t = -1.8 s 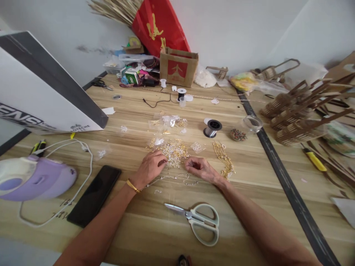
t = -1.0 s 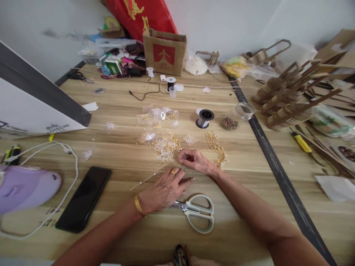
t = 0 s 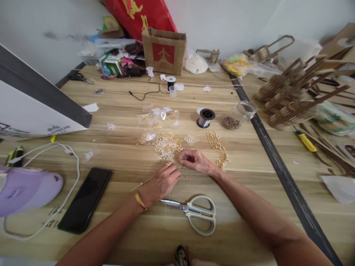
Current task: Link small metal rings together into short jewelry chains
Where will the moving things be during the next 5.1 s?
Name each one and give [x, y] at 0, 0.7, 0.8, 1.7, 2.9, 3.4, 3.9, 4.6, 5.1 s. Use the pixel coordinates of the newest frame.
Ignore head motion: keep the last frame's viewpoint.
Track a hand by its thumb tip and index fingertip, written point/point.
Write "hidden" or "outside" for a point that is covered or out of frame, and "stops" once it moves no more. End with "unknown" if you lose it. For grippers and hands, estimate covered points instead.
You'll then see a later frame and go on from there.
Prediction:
left hand: [180, 177]/[178, 180] [173, 169]/[173, 172] [166, 160]/[168, 162] [160, 153]/[164, 153] [168, 150]/[167, 151] [165, 149]/[164, 149] [165, 149]/[165, 150] [165, 145]/[166, 146] [164, 146]/[166, 145]

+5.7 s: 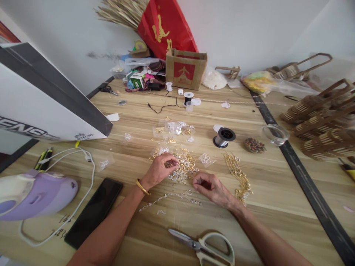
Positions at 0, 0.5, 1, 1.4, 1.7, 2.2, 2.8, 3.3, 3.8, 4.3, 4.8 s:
left hand: [179, 167]/[179, 165] [178, 166]/[178, 165] [177, 164]/[177, 166] [175, 164]/[178, 165] [176, 166]/[176, 170] [181, 171]/[179, 174] [181, 166]/[179, 168] [181, 164]/[180, 167] [179, 165]/[180, 166] [177, 167]/[177, 169] [177, 170]/[175, 172]

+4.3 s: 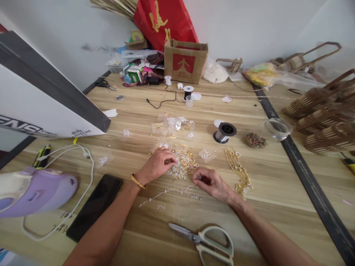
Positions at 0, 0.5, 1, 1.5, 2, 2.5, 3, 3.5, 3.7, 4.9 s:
left hand: [177, 163]/[176, 165] [176, 165]/[174, 168] [173, 165]/[173, 168] [172, 167]/[172, 172] [179, 171]/[177, 174] [177, 165]/[178, 167] [169, 158]/[172, 158] [167, 157]/[168, 159] [167, 158]/[167, 160] [171, 158]/[171, 159]

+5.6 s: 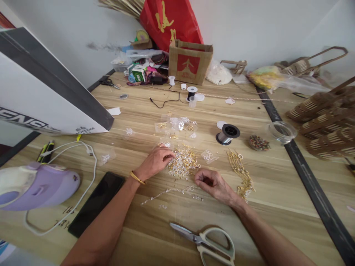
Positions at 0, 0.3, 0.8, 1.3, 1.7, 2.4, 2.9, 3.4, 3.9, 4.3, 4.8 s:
left hand: [173, 158]/[176, 159] [172, 158]/[173, 160] [173, 159]/[171, 163] [172, 154]/[175, 156] [174, 158]/[177, 160] [175, 161]/[178, 163] stops

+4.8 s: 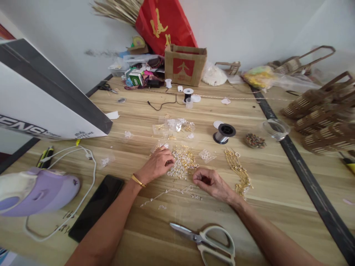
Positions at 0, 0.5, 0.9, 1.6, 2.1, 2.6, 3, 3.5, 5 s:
small silver jewelry link: hidden [183, 164] [187, 171] [189, 176] stops
left hand: [175, 162]/[174, 165] [182, 164]/[182, 164] [189, 173]/[187, 170] [191, 178]/[189, 175] [191, 179]/[189, 176] stops

